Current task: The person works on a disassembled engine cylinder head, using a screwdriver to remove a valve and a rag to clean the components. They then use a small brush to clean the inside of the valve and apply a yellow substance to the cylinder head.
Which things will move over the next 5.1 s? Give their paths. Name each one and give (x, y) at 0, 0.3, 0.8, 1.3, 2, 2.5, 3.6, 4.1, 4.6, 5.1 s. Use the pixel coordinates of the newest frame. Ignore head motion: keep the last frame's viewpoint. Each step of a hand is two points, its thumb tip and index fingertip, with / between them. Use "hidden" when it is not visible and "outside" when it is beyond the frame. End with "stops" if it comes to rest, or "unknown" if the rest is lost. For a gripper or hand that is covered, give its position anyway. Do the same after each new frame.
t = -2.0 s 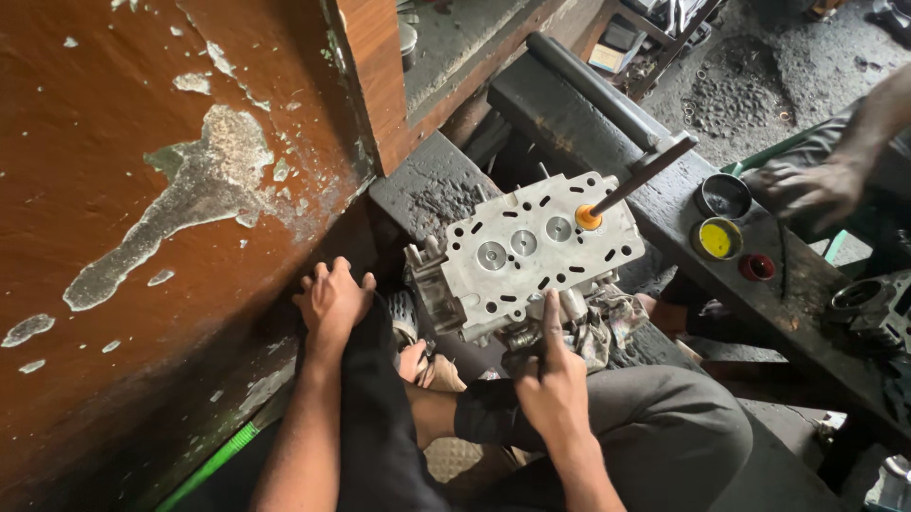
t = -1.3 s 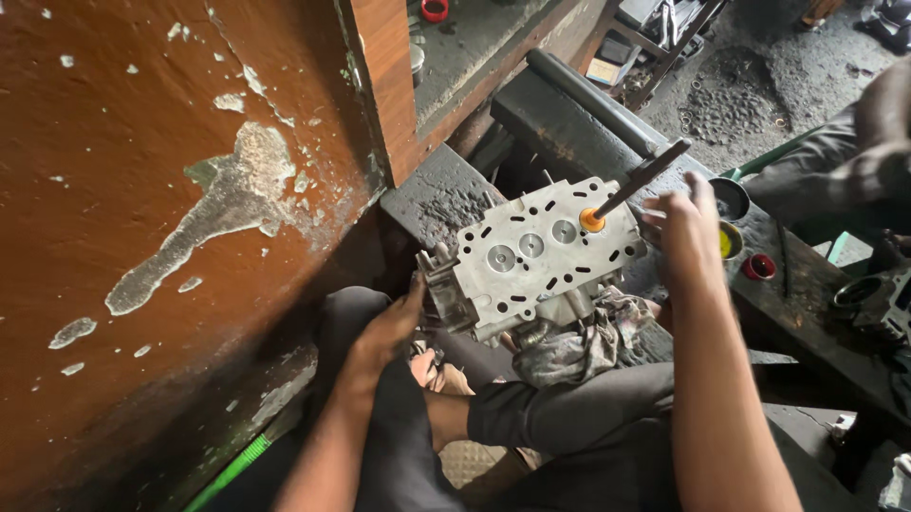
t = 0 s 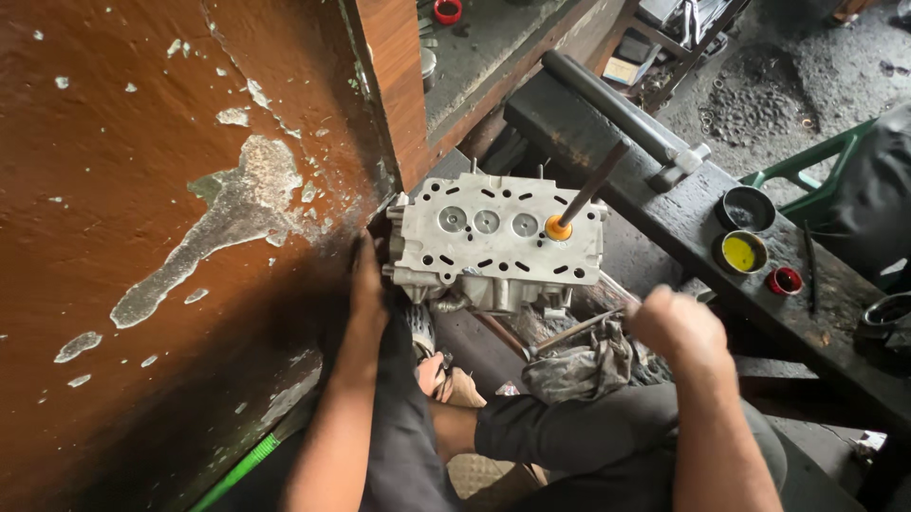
valve lapping stick with orange suction cup: (589, 188) (589, 188) (589, 188) (602, 195) (605, 189) (630, 176) (588, 184) (572, 190) (603, 194) hidden
left hand: (362, 233)/(383, 234) (356, 232)/(377, 233) (361, 256)/(376, 252) (469, 360)/(461, 348) (477, 356)/(465, 332) (475, 352)/(462, 338) (595, 352)/(576, 341) (557, 153)/(547, 127) (651, 158)/(644, 88) (598, 24)/outside
right hand: (625, 294)/(654, 306) (591, 361)/(596, 364) (636, 306)/(646, 298) (631, 161)/(616, 145) (630, 164)/(625, 154) (659, 131)/(633, 126) (613, 77)/(623, 127) (604, 95)/(559, 127) (700, 75)/(664, 74) (688, 99)/(621, 95)

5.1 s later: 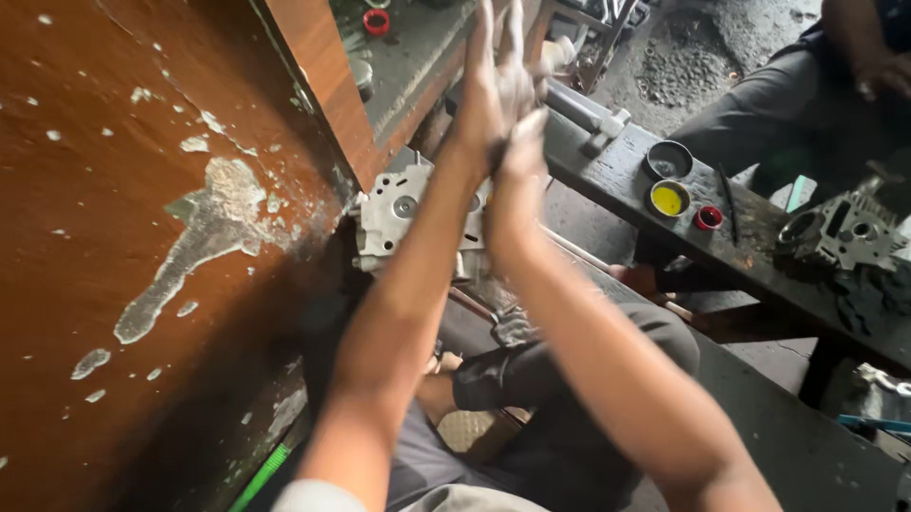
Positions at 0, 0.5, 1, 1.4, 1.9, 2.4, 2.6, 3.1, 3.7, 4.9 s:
valve lapping stick with orange suction cup: hidden hidden hidden hidden hidden hidden hidden (546, 167) (541, 152) (519, 152)
left hand: (488, 25)/outside (552, 75)/(555, 29) (553, 168)/(532, 93) (549, 179)/(533, 110) (543, 188)/(530, 122) (504, 76)/(506, 20) (523, 135)/(530, 72) (595, 175)/(564, 79) (499, 281)/(467, 222) (368, 315)/(371, 309)
right hand: (584, 77)/(534, 82) (580, 117)/(552, 99) (601, 58)/(545, 64) (611, 66)/(558, 73) (610, 60)/(573, 70) (569, 98)/(548, 87) (595, 77)/(558, 72) (628, 53)/(606, 35) (588, 63)/(571, 56) (518, 117)/(518, 105)

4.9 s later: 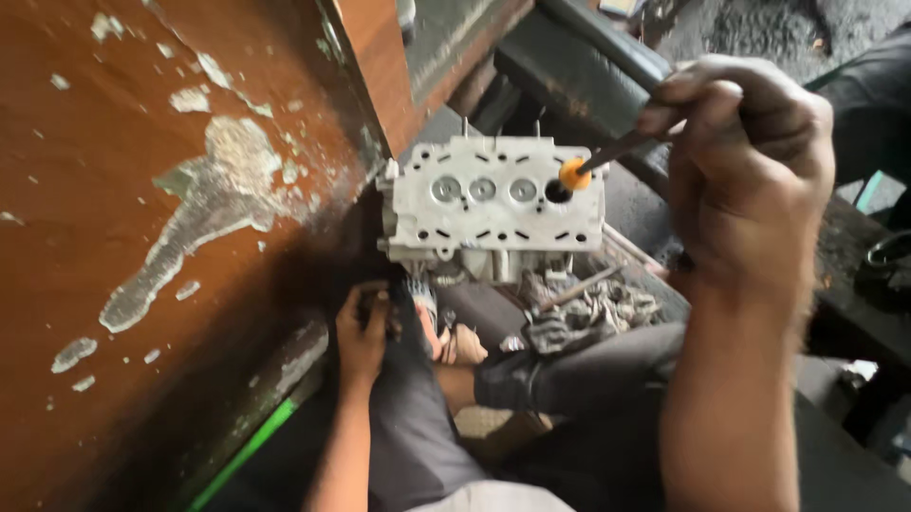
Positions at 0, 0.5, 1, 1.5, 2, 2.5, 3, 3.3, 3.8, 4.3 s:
valve lapping stick with orange suction cup: (626, 144) (611, 155) (610, 155) (624, 139) (615, 138) (614, 155) (612, 140) (611, 152) (610, 156) (619, 133)
left hand: (385, 292)/(388, 285) (467, 343)/(468, 332) (745, 225)/(766, 190) (742, 201)/(759, 172) (718, 226)/(735, 203) (543, 298)/(537, 233) (573, 260)/(555, 202) (530, 257)/(517, 214) (561, 352)/(577, 334) (567, 332)/(563, 326)
right hand: (637, 94)/(641, 77) (585, 150)/(611, 104) (598, 163)/(644, 87) (597, 154)/(642, 99) (607, 144)/(637, 85) (593, 168)/(635, 95) (605, 140)/(643, 104) (605, 158)/(624, 108) (570, 150)/(609, 135) (595, 147)/(606, 132)

